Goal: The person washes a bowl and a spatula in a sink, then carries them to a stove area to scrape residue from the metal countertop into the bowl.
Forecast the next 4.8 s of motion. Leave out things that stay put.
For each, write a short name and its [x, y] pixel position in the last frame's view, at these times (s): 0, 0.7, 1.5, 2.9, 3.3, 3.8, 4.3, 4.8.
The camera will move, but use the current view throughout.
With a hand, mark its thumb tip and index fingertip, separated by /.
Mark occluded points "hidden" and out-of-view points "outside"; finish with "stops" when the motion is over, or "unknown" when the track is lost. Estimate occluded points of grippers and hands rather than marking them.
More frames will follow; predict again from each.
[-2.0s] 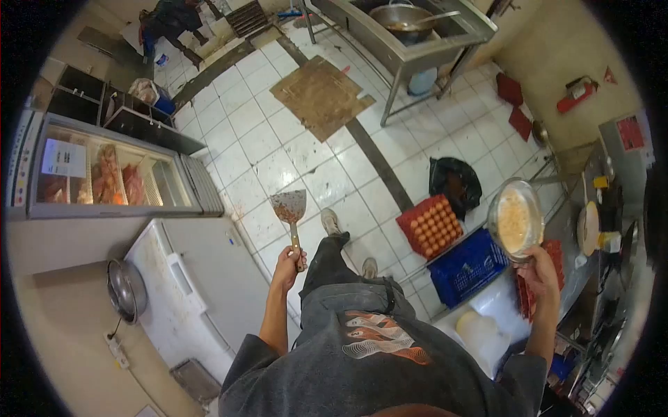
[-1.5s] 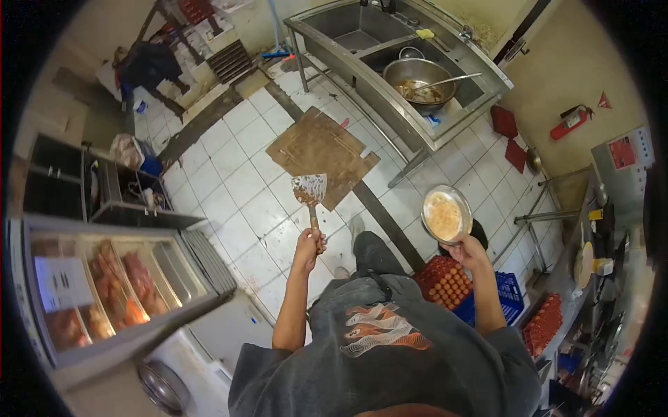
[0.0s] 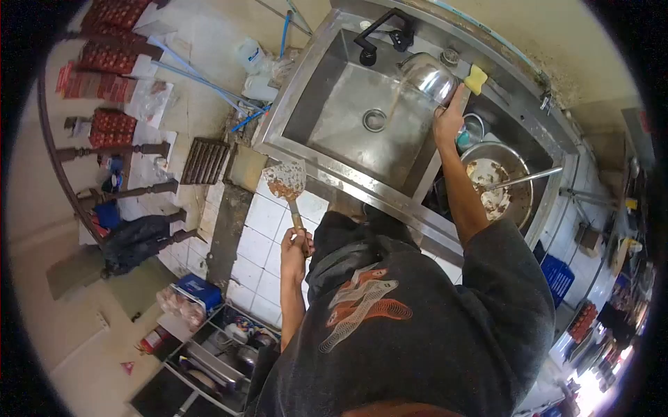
small steel bowl: [428, 79] [357, 109] stops
metal spatula with wooden handle: [289, 193] [322, 115] [365, 90] [376, 94] [370, 96] [359, 91] [355, 94] [363, 95]
yellow sponge: [475, 79] [475, 79] [475, 79] [372, 90] [381, 86] [375, 92] [411, 95] [371, 92]
left hand: [302, 231]/[305, 233] [315, 140]/[316, 144] [360, 105]/[361, 108] [368, 103]/[369, 109] [362, 103]/[363, 108] [353, 102]/[355, 107] [349, 110]/[347, 109] [355, 117]/[352, 103]
right hand: [444, 107]/[463, 89] [359, 121]/[355, 124] [402, 76]/[403, 79] [378, 94]/[376, 88] [379, 92]/[378, 89] [378, 98]/[377, 93] [410, 98]/[413, 97] [371, 96]/[371, 92]

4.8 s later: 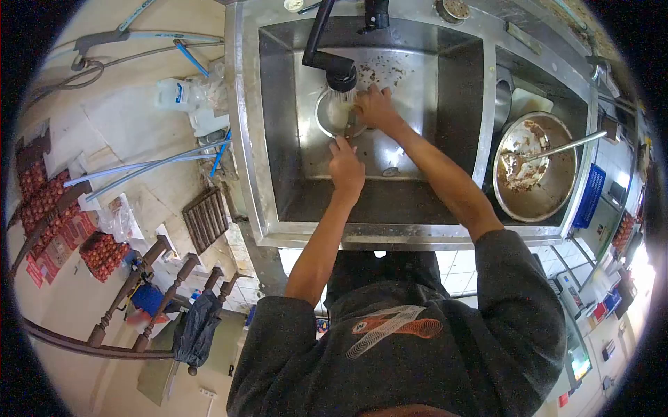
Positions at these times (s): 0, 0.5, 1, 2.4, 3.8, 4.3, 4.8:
small steel bowl: [341, 113] [341, 113] [341, 113] [333, 89] [378, 101] [368, 115] [388, 127]
metal spatula with wooden handle: [351, 119] [347, 121] [332, 130] [313, 156] [310, 161] [338, 140] [364, 87]
yellow sponge: [358, 104] [362, 100] [411, 96] [420, 108] stops
left hand: [356, 158]/[343, 141] [349, 163]/[340, 149] [335, 154]/[332, 156] [318, 193]/[321, 193] [314, 203]/[319, 202] [339, 178]/[340, 183] [360, 104]/[364, 107]
right hand: [359, 108]/[356, 99] [367, 103]/[360, 95] [408, 99]/[416, 97] [354, 103]/[356, 100] [378, 116]/[362, 115] [372, 134]/[378, 134] [394, 146]/[399, 141]

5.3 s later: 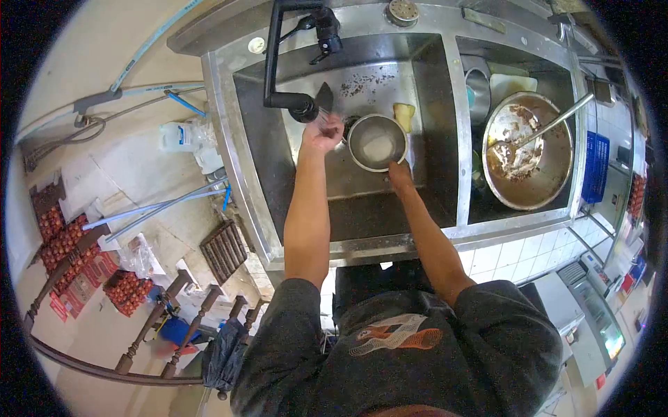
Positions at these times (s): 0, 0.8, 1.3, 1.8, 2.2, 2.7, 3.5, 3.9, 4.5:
small steel bowl: [377, 143] [353, 120] [361, 108] [349, 128] [337, 130] [333, 109] [358, 124] [396, 128] [356, 99]
metal spatula with wooden handle: [325, 111] [312, 133] [318, 174] [319, 148] [308, 147] [320, 137] [337, 156] [329, 118] [296, 176]
yellow sponge: [403, 116] [403, 116] [403, 116] [403, 116] [402, 118] [410, 101] [474, 93] stops
left hand: [325, 118]/[330, 112] [326, 137]/[329, 133] [327, 168]/[336, 167] [347, 149]/[347, 151] [339, 149]/[338, 150] [337, 136]/[339, 138] [350, 152]/[351, 156] [333, 99]/[335, 107] [304, 171]/[306, 166]
right hand: [390, 162]/[391, 157] [370, 134]/[373, 127] [382, 124]/[386, 105] [364, 147]/[372, 141] [400, 123]/[415, 112] [423, 105]/[417, 101] [377, 139]/[380, 137] [407, 147]/[412, 139] [364, 122]/[375, 107]

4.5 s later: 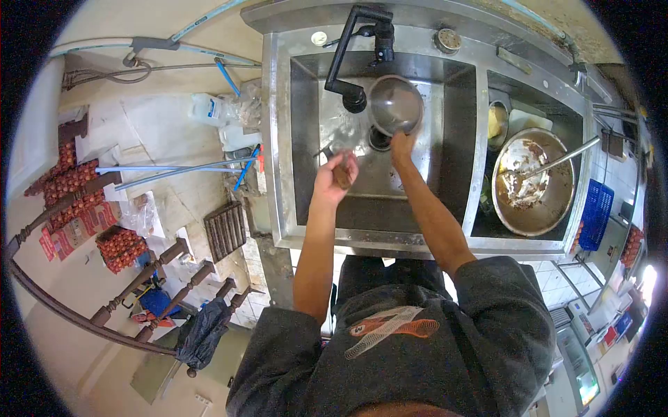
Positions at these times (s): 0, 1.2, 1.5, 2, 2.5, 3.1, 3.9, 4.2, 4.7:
small steel bowl: [395, 105] [400, 135] [360, 115] [398, 176] [413, 200] [367, 196] [473, 275] [519, 348] [530, 370]
metal spatula with wooden handle: [331, 158] [337, 215] [329, 222] [324, 225] [353, 197] [319, 202] [443, 272] [519, 344] [543, 351]
left hand: [340, 156]/[342, 152] [351, 228]/[353, 219] [342, 240]/[345, 233] [338, 233]/[340, 232] [382, 202]/[375, 205] [349, 217]/[340, 202] [448, 299]/[449, 272] [503, 357]/[510, 345] [531, 367]/[532, 363]
right hand: [397, 126]/[409, 117] [413, 157]/[425, 136] [372, 136]/[369, 131] [417, 201]/[434, 180] [412, 225]/[415, 207] [391, 49]/[371, 57] [454, 372]/[458, 369] [465, 353]/[456, 356] [535, 357]/[536, 351]

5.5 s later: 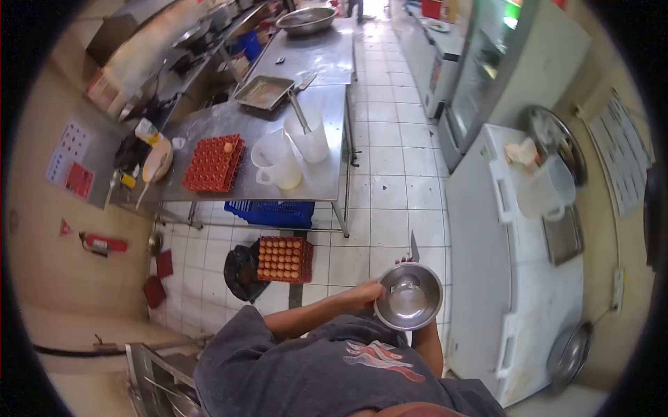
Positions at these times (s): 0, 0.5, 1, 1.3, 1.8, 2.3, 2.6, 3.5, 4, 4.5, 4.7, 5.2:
small steel bowl: [408, 296] [411, 124] [397, 59] [389, 41] [388, 20] [371, 5] outside [315, 0] [288, 3] [275, 8] [272, 12] [250, 25]
metal spatula with wooden handle: [413, 253] [466, 227] [452, 126] [432, 63] [419, 31] outside outside outside [294, 2] [279, 6] [276, 10] [255, 23]
left hand: [382, 296]/[387, 294] [400, 130]/[404, 131] [394, 63]/[396, 65] [387, 44]/[388, 46] [385, 20]/[386, 22] [367, 5]/[371, 8] outside [314, 0]/[317, 2] [290, 3]/[292, 4] [278, 6]/[279, 7] [275, 10]/[275, 12] [254, 22]/[254, 24]
right hand: [413, 278]/[405, 277] [463, 221]/[461, 227] [452, 129]/[453, 132] [432, 65]/[433, 68] [418, 31]/[419, 33] outside outside outside outside [267, 2]/[265, 4] [260, 9]/[261, 12] [250, 22]/[250, 24]

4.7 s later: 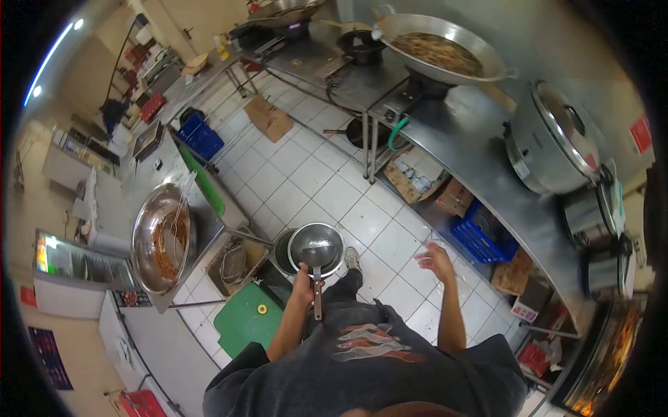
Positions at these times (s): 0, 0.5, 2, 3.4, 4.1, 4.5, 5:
small steel bowl: [316, 250] [291, 163] [211, 74] [217, 60] [214, 58] [214, 59] [214, 68]
metal spatula with wooden handle: [316, 270] [294, 177] [211, 79] [213, 65] [211, 63] [210, 64] [209, 72]
long-handled wire skimmer: hidden [271, 7] [261, 7] [258, 9] [266, 10] [263, 13] [278, 19]
left hand: [300, 261]/[314, 264] [279, 172]/[291, 175] [205, 78]/[211, 79] [209, 62]/[214, 64] [207, 60]/[212, 62] [206, 62]/[212, 63] [206, 71]/[210, 73]
right hand: [429, 246]/[422, 247] [391, 191]/[395, 193] [255, 16]/[253, 18] [244, 13]/[244, 13] [248, 11]/[247, 11] [240, 16]/[237, 17] [255, 55]/[256, 58]

